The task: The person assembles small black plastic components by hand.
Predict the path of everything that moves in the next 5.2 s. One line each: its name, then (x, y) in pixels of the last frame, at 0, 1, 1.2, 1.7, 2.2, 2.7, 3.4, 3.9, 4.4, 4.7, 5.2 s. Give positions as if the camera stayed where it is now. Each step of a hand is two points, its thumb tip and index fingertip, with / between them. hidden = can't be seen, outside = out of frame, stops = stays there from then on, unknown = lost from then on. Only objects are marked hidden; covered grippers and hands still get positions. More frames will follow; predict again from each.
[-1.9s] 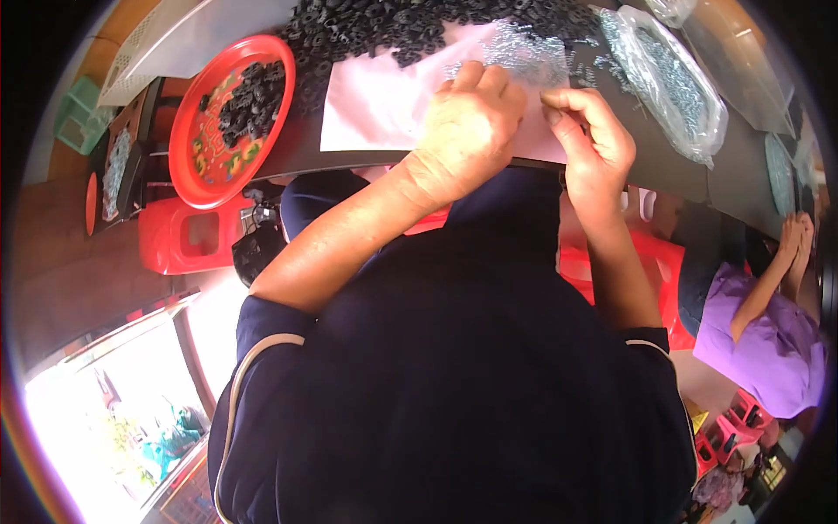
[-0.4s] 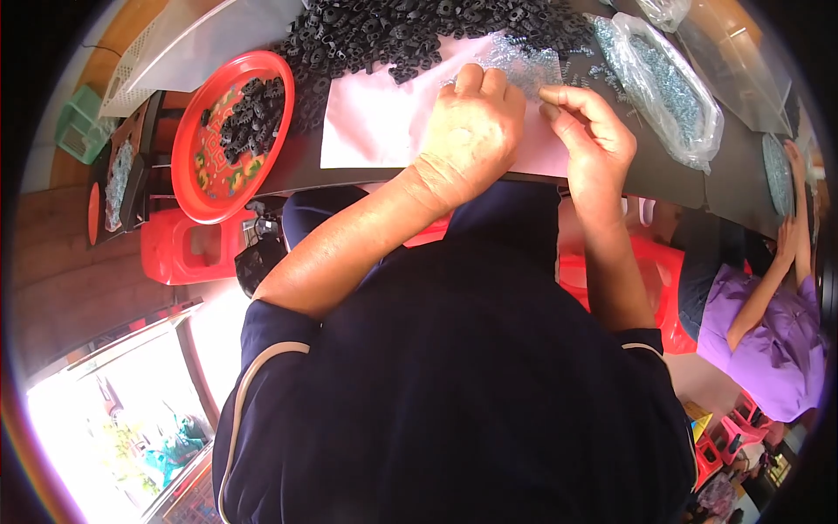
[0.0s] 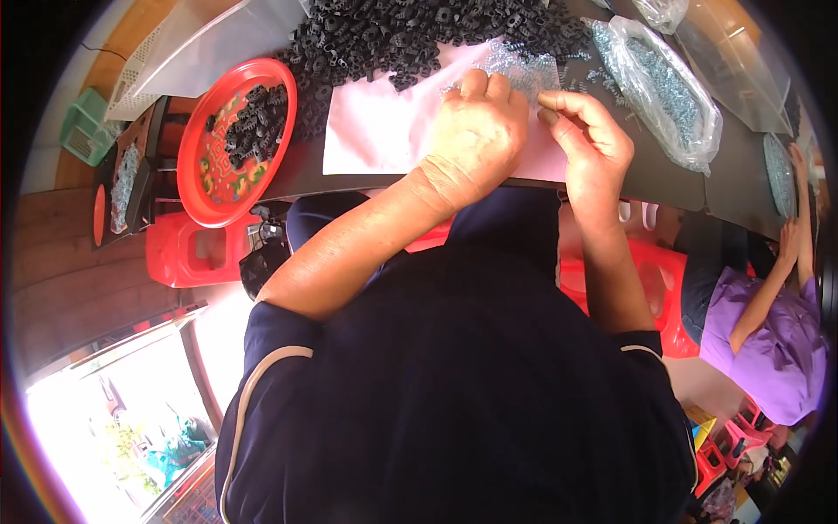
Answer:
small black plastic part: hidden hidden hidden hidden (418, 84) (413, 113) (405, 114) (412, 111) (422, 124) stops
left hand: (507, 127)/(505, 113) (474, 62)/(484, 68) (432, 13)/(431, 1) (416, 6)/outside (423, 97)/(421, 81) (413, 123)/(413, 113) (406, 124)/(406, 115) (411, 120)/(411, 114) (424, 136)/(421, 125) stops
right hand: (550, 115)/(547, 98) (505, 63)/(494, 51) (517, 51)/(506, 42) (512, 50)/(501, 44) (429, 66)/(424, 64) (447, 70)/(443, 64) (425, 77)/(413, 80) (425, 80)/(420, 80) (425, 80)/(411, 80) (421, 82)/(416, 80) (414, 91)/(404, 86)

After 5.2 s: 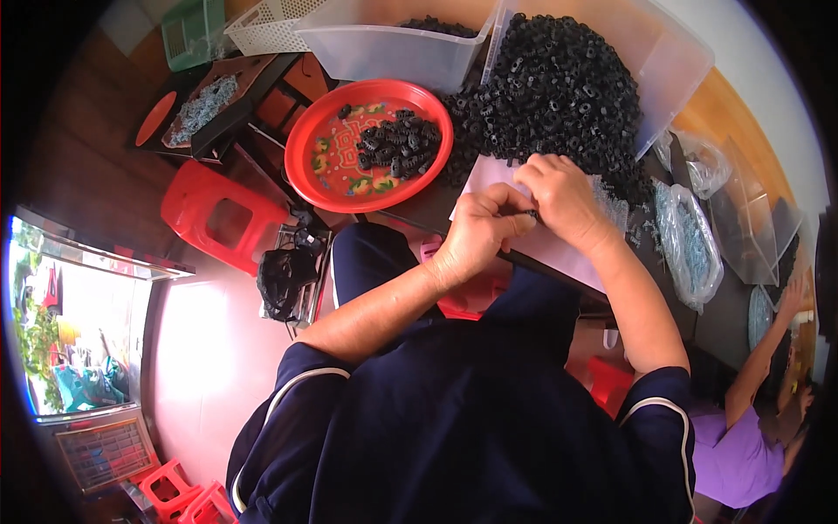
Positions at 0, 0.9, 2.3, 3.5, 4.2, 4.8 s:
small black plastic part: (530, 214) (522, 187) (524, 197) (527, 196) (524, 199) hidden
left hand: (529, 222)/(528, 214) (518, 195)/(516, 194) (519, 202)/(518, 196) (518, 204)/(519, 198) (520, 203)/(517, 199) (428, 140)/(435, 126)
right hand: (531, 187)/(526, 179) (530, 185)/(523, 174) (541, 193)/(537, 181) (541, 199)/(541, 180) (535, 220)/(533, 199) (602, 215)/(608, 206)

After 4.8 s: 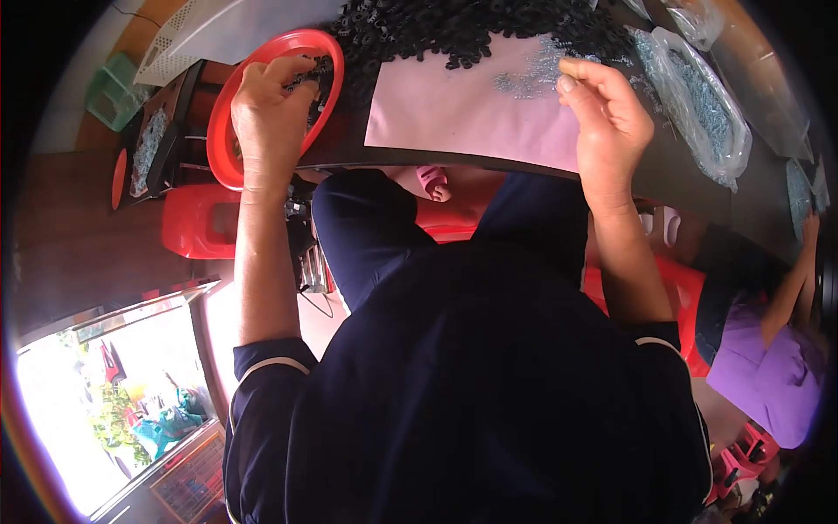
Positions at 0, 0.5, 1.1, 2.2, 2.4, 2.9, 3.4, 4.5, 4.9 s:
small black plastic part: hidden hidden hidden hidden hidden (433, 85) (447, 86) (459, 92) (451, 82)
small black plastic part: hidden hidden hidden hidden hidden hidden hidden (486, 42) (449, 46)
left hand: (314, 79)/(313, 61) (484, 82)/(480, 71) (506, 97)/(493, 89) (482, 48)/(478, 28) (475, 49)/(472, 35) (442, 97)/(428, 81) (442, 98)/(443, 85) (459, 100)/(461, 90) (449, 92)/(454, 86)
right hand: (561, 80)/(564, 67) (567, 88)/(564, 71) (521, 88)/(513, 76) (542, 80)/(538, 63) (545, 84)/(542, 66) (526, 89)/(524, 74) (474, 82)/(462, 59) (497, 43)/(498, 41) (465, 58)/(460, 50)

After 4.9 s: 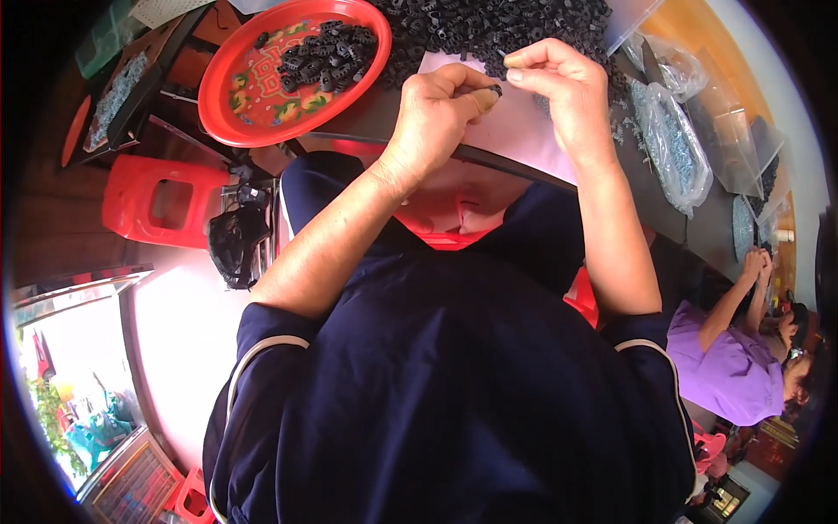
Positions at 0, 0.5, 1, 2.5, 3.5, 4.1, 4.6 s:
small black plastic part: (495, 89) (496, 85) (501, 93) hidden (492, 104) (484, 106) (494, 113)
small black plastic part: (503, 56) (503, 82) (507, 90) hidden hidden hidden hidden
left hand: (493, 97)/(494, 93) (490, 90)/(493, 90) (494, 95)/(497, 95) (490, 118)/(495, 111) (505, 116)/(495, 106) (480, 105)/(495, 95) (486, 109)/(502, 100)
right hand: (514, 72)/(511, 63) (514, 80)/(509, 66) (515, 88)/(506, 69) (529, 121)/(526, 98) (548, 132)/(554, 116) stops

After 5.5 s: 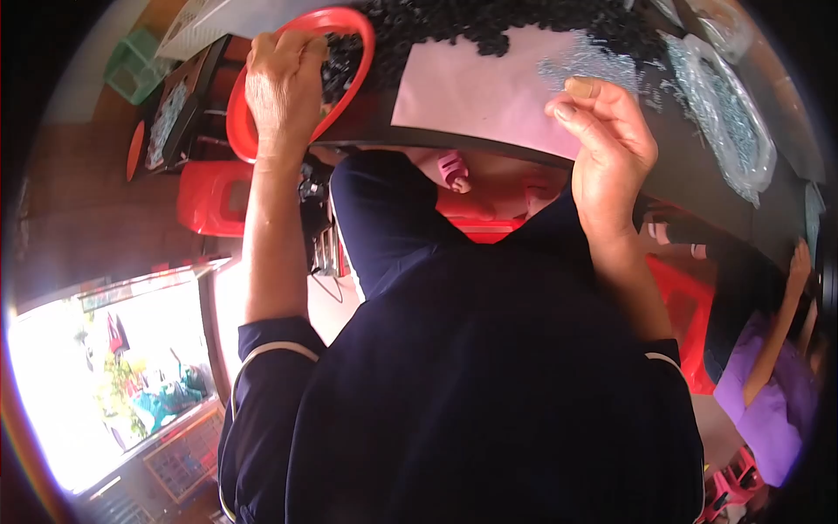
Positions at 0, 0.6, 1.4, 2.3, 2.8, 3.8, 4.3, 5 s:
small black plastic part: hidden hidden hidden hidden hidden (463, 82) (467, 69) (497, 21)
tiny metal spring: hidden hidden (563, 76) (570, 75) (581, 76) (577, 74) (568, 75) (508, 24)
left hand: (325, 46)/(321, 43) (545, 90)/(543, 84) (533, 35)/(523, 27) (511, 35)/(512, 25) (513, 35)/(534, 28) (451, 76)/(459, 66) (465, 74)/(467, 62) (494, 25)/(489, 27)
right hand: (570, 111)/(576, 88) (611, 109)/(613, 91) (576, 82)/(572, 74) (583, 85)/(580, 78) (594, 85)/(587, 76) (592, 82)/(586, 74) (584, 84)/(579, 74) (514, 20)/(516, 21)

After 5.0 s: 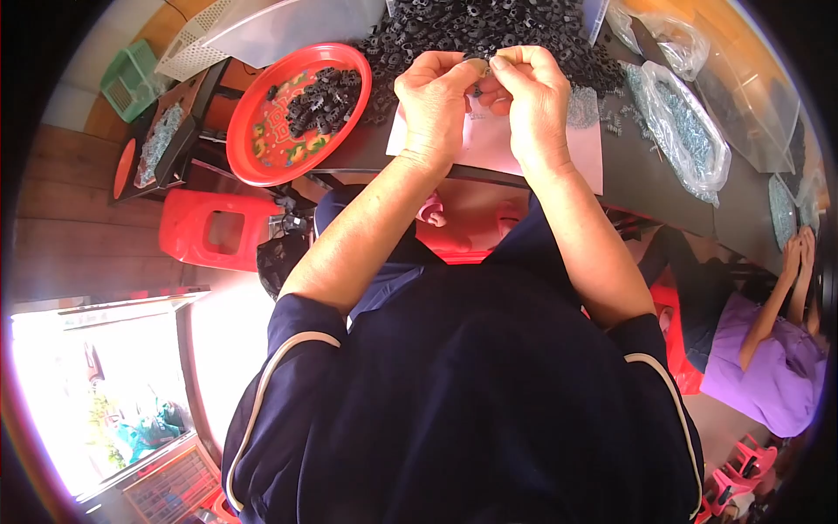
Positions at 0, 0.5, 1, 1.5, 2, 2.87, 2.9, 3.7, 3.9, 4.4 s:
small black plastic part: (479, 60) (475, 73) (471, 86) (462, 93) (448, 90) hidden hidden (445, 89) (446, 93) (444, 99)
left hand: (477, 64)/(472, 66) (462, 70)/(467, 70) (468, 95)/(465, 88) (463, 98)/(462, 95) (428, 84)/(443, 87) (436, 93)/(457, 97) (435, 92)/(456, 95) (425, 90)/(443, 90) (430, 90)/(446, 93) (434, 97)/(447, 98)
right hand: (494, 59)/(496, 60) (499, 65)/(504, 63) (493, 68)/(491, 47) (469, 77)/(462, 57) (480, 118)/(474, 111) (452, 103)/(439, 91) (454, 104)/(435, 92) (462, 130)/(447, 115) (499, 100)/(498, 88) (498, 64)/(484, 59)

